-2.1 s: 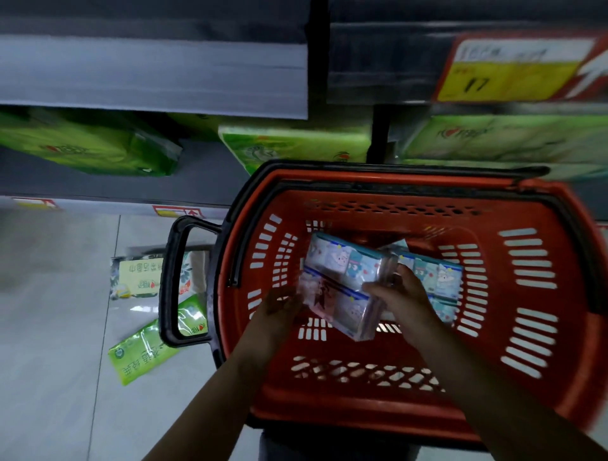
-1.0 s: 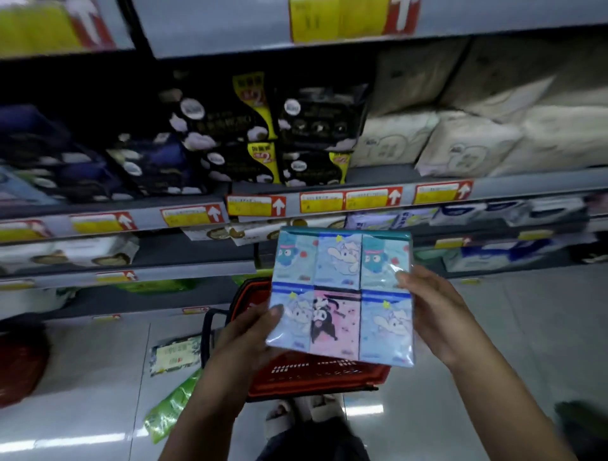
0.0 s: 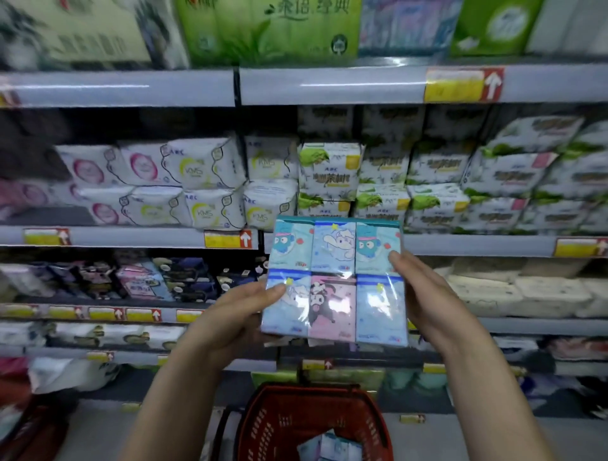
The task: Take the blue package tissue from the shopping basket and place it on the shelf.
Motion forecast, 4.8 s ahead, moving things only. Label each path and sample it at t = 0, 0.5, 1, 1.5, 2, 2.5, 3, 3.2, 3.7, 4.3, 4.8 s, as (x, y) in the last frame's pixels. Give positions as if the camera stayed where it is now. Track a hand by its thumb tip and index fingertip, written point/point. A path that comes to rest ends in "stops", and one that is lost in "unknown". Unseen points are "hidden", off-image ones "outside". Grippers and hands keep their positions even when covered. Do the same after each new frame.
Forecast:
blue cartoon tissue pack: (334, 282) (314, 243) (308, 232) (300, 254) (303, 212) (307, 197) (322, 177) (353, 157) (469, 82) outside outside
left hand: (286, 291)/(297, 292) (263, 256)/(269, 241) (214, 223)/(252, 245) (230, 227)/(264, 240) (240, 227)/(254, 218) (240, 227)/(241, 201) (250, 189)/(261, 179) (286, 170)/(293, 161) (410, 108)/(406, 93) outside outside
right hand: (387, 258)/(370, 251) (359, 251)/(352, 228) (339, 263)/(355, 212) (346, 257)/(332, 233) (422, 195)/(422, 172) (350, 210)/(360, 200) (361, 192)/(373, 180) (405, 171)/(403, 163) (550, 84)/(514, 85) outside outside

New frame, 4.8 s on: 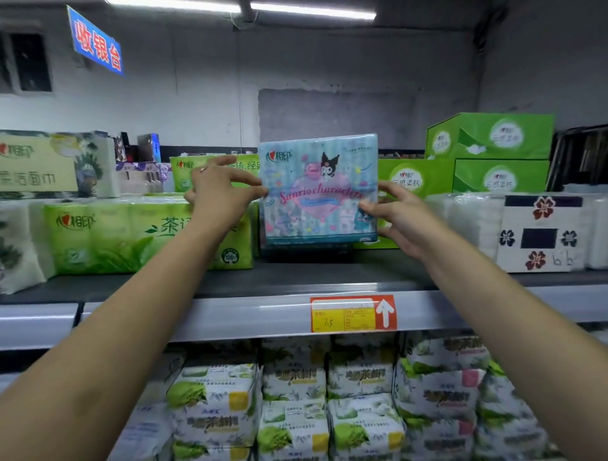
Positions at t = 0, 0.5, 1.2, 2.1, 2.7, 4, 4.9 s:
blue cartoon tissue pack: (318, 191) (307, 205) (306, 217) stops
left hand: (270, 185)/(265, 176) (259, 197)/(256, 189) (261, 205)/(250, 161) (256, 179)/(245, 159) (275, 295)/(282, 293) (44, 402)/(40, 394) outside
right hand: (357, 207)/(361, 185) (342, 218)/(345, 200) (340, 227)/(350, 201) (444, 212)/(435, 215) (462, 279)/(450, 280) (323, 383)/(307, 385) outside

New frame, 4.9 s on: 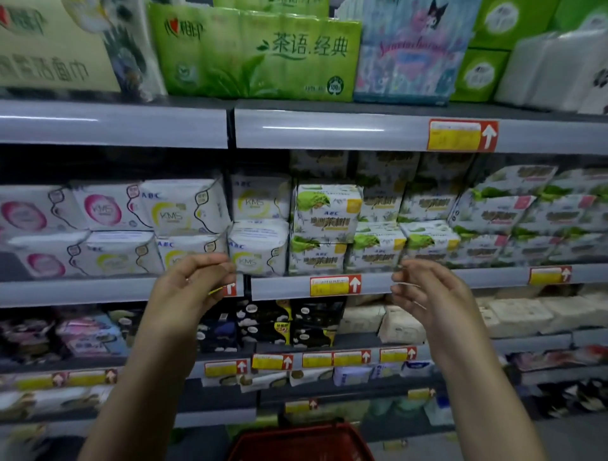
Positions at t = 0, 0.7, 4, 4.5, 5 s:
left hand: (228, 264)/(232, 258) (268, 319)/(263, 315) unknown
right hand: (408, 262)/(398, 263) (384, 316)/(376, 317) outside outside outside

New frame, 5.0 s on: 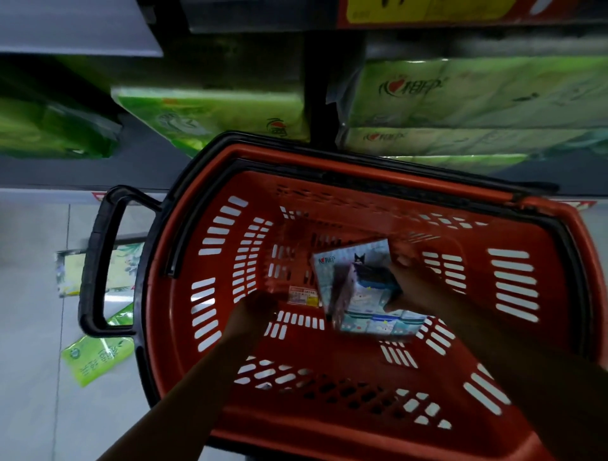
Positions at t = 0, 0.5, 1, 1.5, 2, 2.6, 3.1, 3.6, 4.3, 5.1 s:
blue cartoon tissue pack: (378, 302) (370, 304) (377, 343) hidden hidden hidden hidden hidden hidden hidden
left hand: (276, 295)/(283, 300) (294, 289)/(306, 310) (341, 308)/(327, 314) (422, 402)/(439, 417) unknown
right hand: (381, 310)/(383, 264) (371, 349)/(383, 298) (374, 339)/(389, 302) unknown

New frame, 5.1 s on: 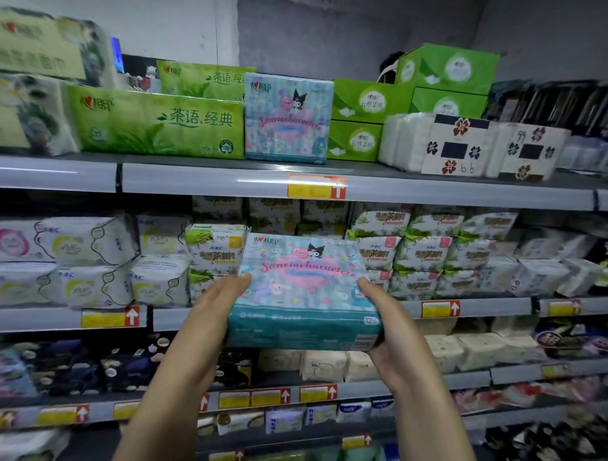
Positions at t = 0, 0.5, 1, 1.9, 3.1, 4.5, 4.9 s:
blue cartoon tissue pack: (304, 291) (293, 277) (283, 264) (298, 253) (302, 101) (295, 124) (293, 125)
left hand: (249, 268)/(250, 261) (243, 262)/(242, 257) (226, 260)/(229, 246) (238, 274)/(239, 250) (252, 117)/(247, 89) (264, 133)/(256, 118) (262, 133)/(258, 129)
right hand: (355, 279)/(343, 279) (345, 271)/(340, 270) (339, 269)/(338, 256) (351, 275)/(357, 238) (342, 113)/(350, 93) (328, 134)/(339, 113) (323, 139)/(334, 117)

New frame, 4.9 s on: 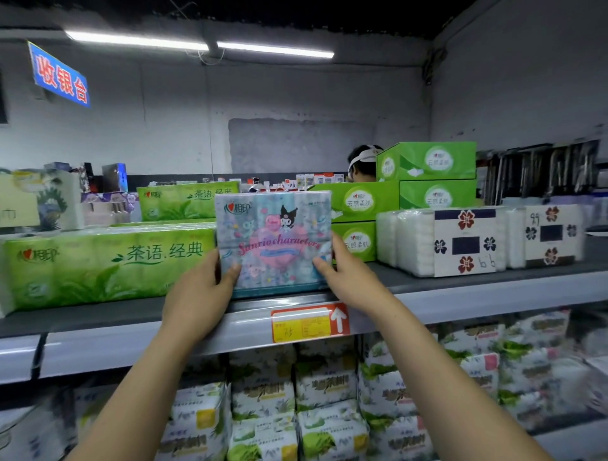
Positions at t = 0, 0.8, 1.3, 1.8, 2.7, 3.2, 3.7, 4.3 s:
left hand: (237, 260)/(233, 253) (239, 265)/(232, 254) (206, 261)/(202, 235) (182, 297)/(176, 259) (85, 355)/(81, 326) outside outside outside
right hand: (311, 256)/(320, 227) (309, 264)/(318, 226) (310, 253)/(343, 212) (305, 264)/(338, 212) (329, 311)/(336, 264) (224, 405)/(243, 354) outside/(235, 443) outside

